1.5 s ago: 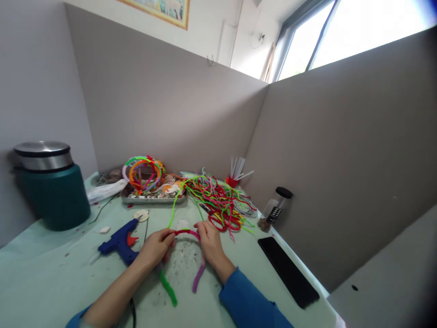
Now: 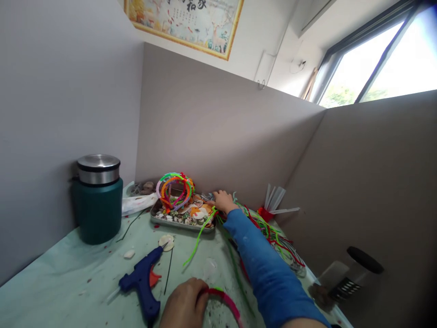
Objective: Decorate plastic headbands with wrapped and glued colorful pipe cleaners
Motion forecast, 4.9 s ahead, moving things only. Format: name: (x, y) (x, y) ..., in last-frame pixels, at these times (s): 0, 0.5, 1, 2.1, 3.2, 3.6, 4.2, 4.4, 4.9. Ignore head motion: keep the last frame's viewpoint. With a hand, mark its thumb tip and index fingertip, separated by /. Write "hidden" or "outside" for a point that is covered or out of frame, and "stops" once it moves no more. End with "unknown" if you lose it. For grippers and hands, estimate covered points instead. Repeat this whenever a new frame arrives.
orange pipe cleaner: (207, 199) (211, 188) (205, 192) stops
right hand: (210, 201)/(213, 196) (220, 196)/(219, 200) (217, 194)/(213, 192) (218, 201)/(218, 198) (223, 199)/(223, 201) (230, 207)/(229, 202) (228, 204)/(228, 201) (227, 203)/(228, 199) (227, 197)/(226, 199)

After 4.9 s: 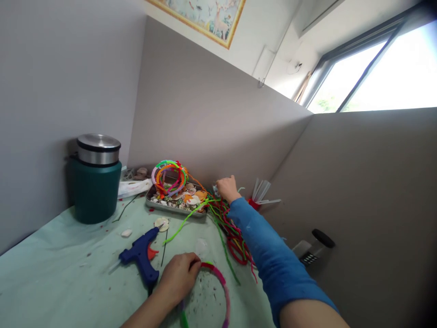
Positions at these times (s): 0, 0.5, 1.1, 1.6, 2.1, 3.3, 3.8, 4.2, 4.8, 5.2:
multicolored wrapped headband: (207, 265) (205, 265) (214, 273) stops
light blue pipe cleaner: (215, 190) (206, 163) (204, 235) (206, 250) (217, 236) (246, 225) (261, 234) (263, 238) (276, 272) (283, 287)
left hand: (199, 262)/(201, 268) (198, 262)/(201, 268) (204, 258)/(203, 248) (208, 258)/(206, 263) (215, 268)/(218, 255) (217, 276)/(213, 286) (207, 266)/(207, 266) (205, 268)/(203, 273) (208, 253)/(203, 263) (205, 259)/(201, 257)
right hand: (220, 186)/(218, 188) (217, 140)/(215, 142) (246, 233)/(246, 232) (236, 243)/(234, 244) (260, 241)/(259, 239) (228, 251)/(227, 261) (221, 253)/(220, 265) (217, 256)/(217, 269) (216, 260)/(214, 266) (218, 259)/(215, 263)

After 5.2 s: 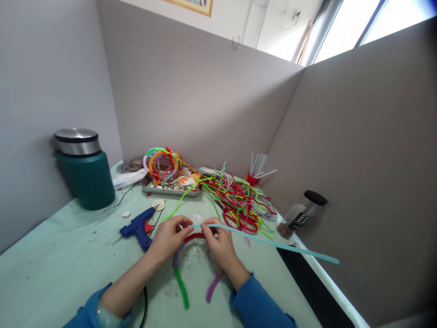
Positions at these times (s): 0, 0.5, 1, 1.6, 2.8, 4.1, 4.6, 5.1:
light blue pipe cleaner: (266, 241) (258, 213) (269, 236) (257, 235) (263, 252) (259, 239) (259, 241) (259, 249)
left hand: (193, 227)/(191, 227) (195, 230)/(192, 238) (196, 223)/(193, 232) (193, 232)/(192, 236) (195, 226)/(195, 225) (192, 223)/(192, 221) (193, 230)/(193, 236) (195, 220)/(193, 229)

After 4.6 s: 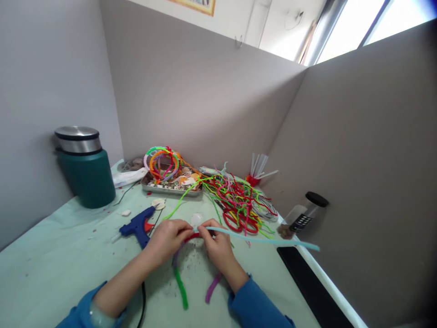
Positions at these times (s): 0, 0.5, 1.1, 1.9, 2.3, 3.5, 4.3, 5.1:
light blue pipe cleaner: (259, 241) (260, 250) (256, 242) (254, 248) (254, 241) (249, 234) (241, 216) (213, 195)
red-handled scissors: (235, 220) (235, 220) (235, 220) (235, 220) (235, 220) (235, 220) (235, 220) (227, 211)
left hand: (193, 230)/(193, 236) (195, 220)/(193, 229) (192, 232)/(193, 233) (195, 221)/(193, 229) (193, 224)/(193, 226) (192, 217)/(192, 224) (197, 224)/(191, 234) (186, 216)/(183, 220)
right hand: (201, 227)/(201, 232) (200, 227)/(198, 232) (198, 230)/(197, 236) (199, 227)/(196, 233) (199, 227)/(199, 233) (202, 225)/(201, 230) (202, 223)/(202, 231) (230, 218)/(227, 219)

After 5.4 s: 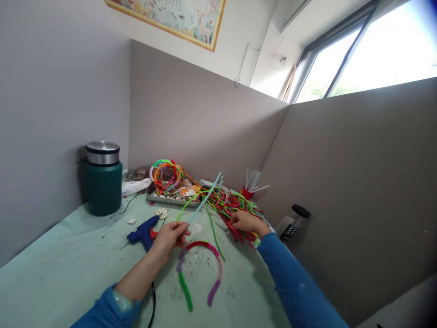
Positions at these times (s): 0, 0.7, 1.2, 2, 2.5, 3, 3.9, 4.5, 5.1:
light blue pipe cleaner: (206, 200) (206, 193) (220, 198) (223, 221) (230, 207) (217, 212) stops
red-handled scissors: (233, 228) (223, 238) (214, 243) (213, 243) (230, 230) (235, 233) stops
left hand: (192, 223)/(188, 228) (191, 221)/(188, 225) (197, 226)/(194, 230) (200, 228)/(198, 231) (199, 227)/(197, 230) (193, 223)/(190, 225) (198, 225)/(196, 226) (203, 229)/(198, 231) (201, 229)/(198, 231)
right hand: (235, 228)/(233, 228) (218, 233)/(216, 224) (207, 250)/(205, 230) (205, 244)/(203, 244) (234, 226)/(234, 227) (201, 239)/(195, 229) (201, 228)/(200, 228) (202, 233)/(200, 237) (201, 231)/(201, 235)

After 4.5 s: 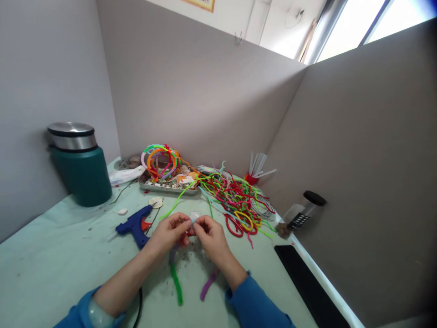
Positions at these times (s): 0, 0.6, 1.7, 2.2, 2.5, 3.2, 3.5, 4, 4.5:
small light blue pipe cleaner coil: (193, 221) (193, 220) (188, 234) (191, 226) (190, 230) (191, 224) (191, 228) stops
left hand: (195, 221)/(191, 223) (193, 221)/(192, 222) (190, 235)/(185, 236) (191, 226)/(189, 228) (193, 228)/(189, 231) (192, 225)/(188, 228) (196, 231)/(191, 230) (192, 228)/(190, 236) (190, 229)/(189, 239)
right hand: (195, 225)/(194, 229) (194, 223)/(194, 227) (191, 236)/(190, 241) (194, 226)/(194, 229) (192, 230)/(192, 236) (195, 225)/(192, 224) (196, 227)/(194, 230) (197, 226)/(194, 230) (196, 232)/(193, 233)

